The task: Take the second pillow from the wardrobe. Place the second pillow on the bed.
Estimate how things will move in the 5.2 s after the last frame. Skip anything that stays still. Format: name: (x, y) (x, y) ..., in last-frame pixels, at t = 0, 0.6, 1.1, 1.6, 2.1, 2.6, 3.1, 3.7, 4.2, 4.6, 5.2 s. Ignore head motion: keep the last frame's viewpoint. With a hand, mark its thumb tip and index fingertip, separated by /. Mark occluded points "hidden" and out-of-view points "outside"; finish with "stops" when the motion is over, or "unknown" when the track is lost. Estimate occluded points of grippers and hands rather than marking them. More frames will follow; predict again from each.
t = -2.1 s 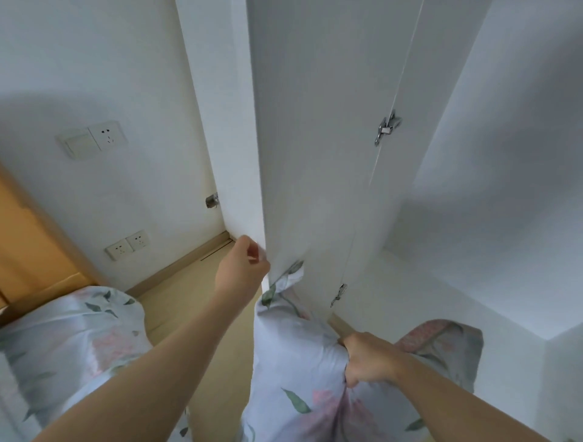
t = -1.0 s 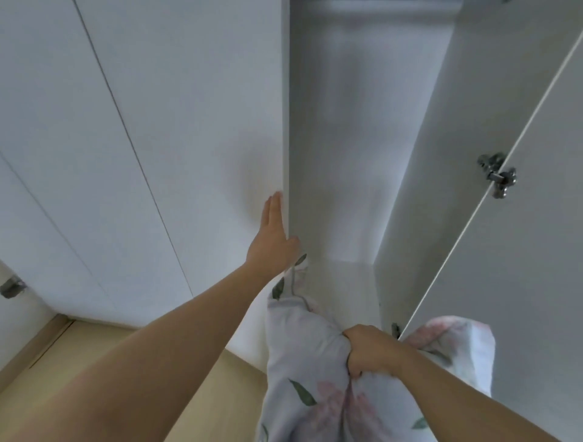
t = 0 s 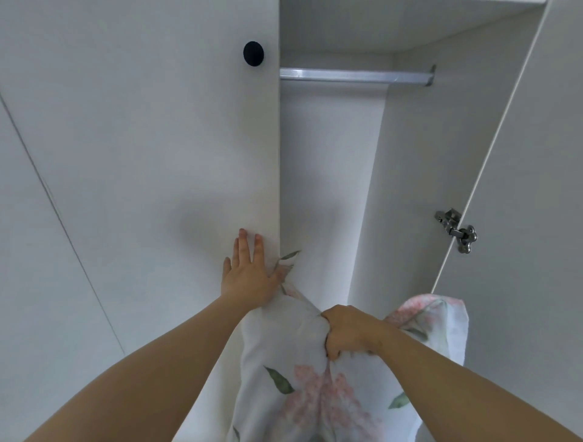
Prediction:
floral pillow: (332, 387) (326, 387) (352, 411) outside outside outside outside (244, 371) (243, 304) (247, 282) (252, 287)
white wardrobe door with black knob: (169, 191) (141, 144) stops
white wardrobe door with black knob: (537, 246) (537, 246) (537, 246) (537, 246) (537, 246) outside (536, 222) (412, 168) (392, 145) (386, 142) (383, 147)
left hand: (285, 263)/(255, 232) (310, 333)/(316, 283) (361, 350)/(350, 322) (524, 396)/(472, 365) outside outside/(533, 379) (429, 342)/(366, 325) (244, 263)/(229, 266) (257, 220)/(232, 227) (255, 206)/(241, 214) (267, 214)/(249, 220)
right hand: (329, 356)/(319, 340) (333, 349)/(324, 334) (372, 368)/(370, 353) (522, 403)/(545, 398) outside outside (501, 339)/(506, 349) (301, 234)/(314, 183) (283, 211)/(293, 160) (278, 198)/(291, 156) (293, 210)/(290, 190)

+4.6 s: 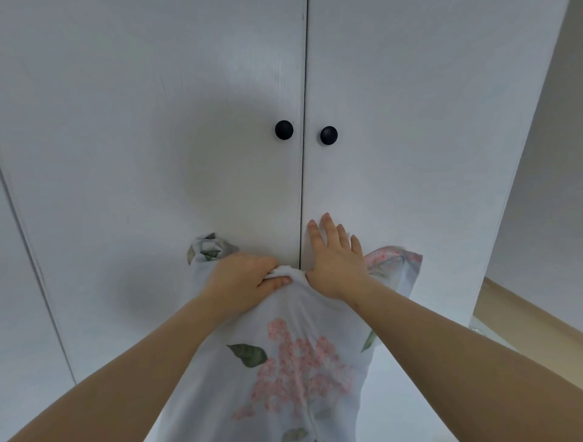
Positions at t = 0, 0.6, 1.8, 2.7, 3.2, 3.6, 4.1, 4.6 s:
floral pillow: (284, 365) (295, 373) outside outside outside outside hidden hidden
left hand: (287, 276)/(266, 282) (302, 284)/(281, 291) outside outside outside outside unknown
right hand: (303, 263)/(311, 218) (319, 274)/(311, 251) outside outside outside outside unknown

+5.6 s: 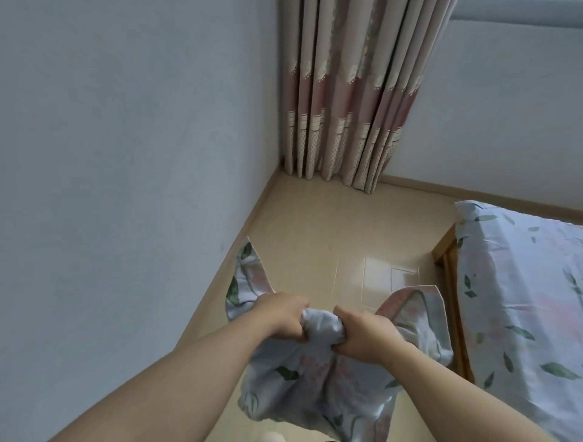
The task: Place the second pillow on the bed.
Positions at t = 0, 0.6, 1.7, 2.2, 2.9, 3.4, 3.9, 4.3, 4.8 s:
floral pillow: (323, 372) (382, 231) (391, 141) (437, 125) (485, 112) (534, 120) outside outside outside
left hand: (307, 335)/(304, 312) (373, 209)/(368, 199) (388, 129)/(387, 126) (435, 115)/(435, 112) (489, 106)/(491, 103) (539, 115)/(544, 112) outside outside outside
right hand: (334, 339)/(338, 320) (390, 214)/(392, 208) (399, 135)/(403, 133) (445, 122)/(451, 120) (499, 112)/(504, 110) (548, 121)/(555, 120) outside outside outside

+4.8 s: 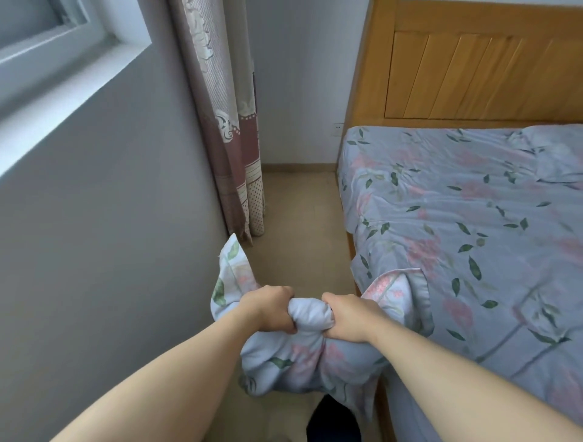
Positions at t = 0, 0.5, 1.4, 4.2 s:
floral pillow: (316, 352) (332, 226) (331, 127) (379, 12)
left hand: (296, 326)/(288, 305) (318, 211)/(310, 201) (326, 115)/(326, 110) outside
right hand: (321, 324)/(330, 312) (335, 212)/(344, 200) (337, 118)/(343, 113) (402, 53)/(398, 46)

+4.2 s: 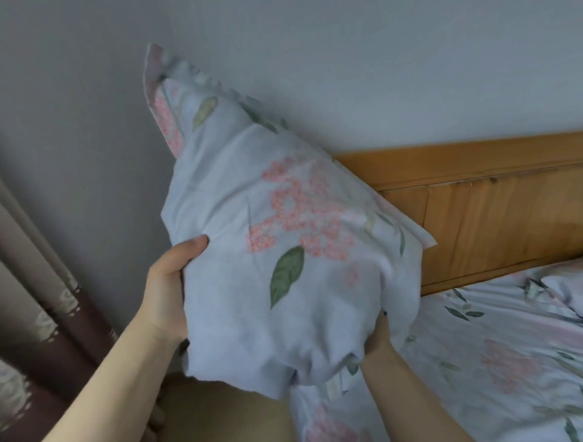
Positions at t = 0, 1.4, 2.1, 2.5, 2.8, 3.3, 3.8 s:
floral pillow: (287, 246) (427, 315) (472, 339) (456, 352) (457, 349) (448, 355) (446, 360)
left hand: (216, 239)/(239, 238) (362, 289)/(349, 288) (395, 316)/(396, 331) (376, 318)/(375, 341) (370, 324)/(368, 328) (376, 357)/(371, 360) (370, 391)/(371, 389)
right hand: (365, 298)/(351, 288) (496, 300)/(499, 316) (548, 348)/(561, 356) (517, 405)/outside (482, 405)/(476, 422) outside outside

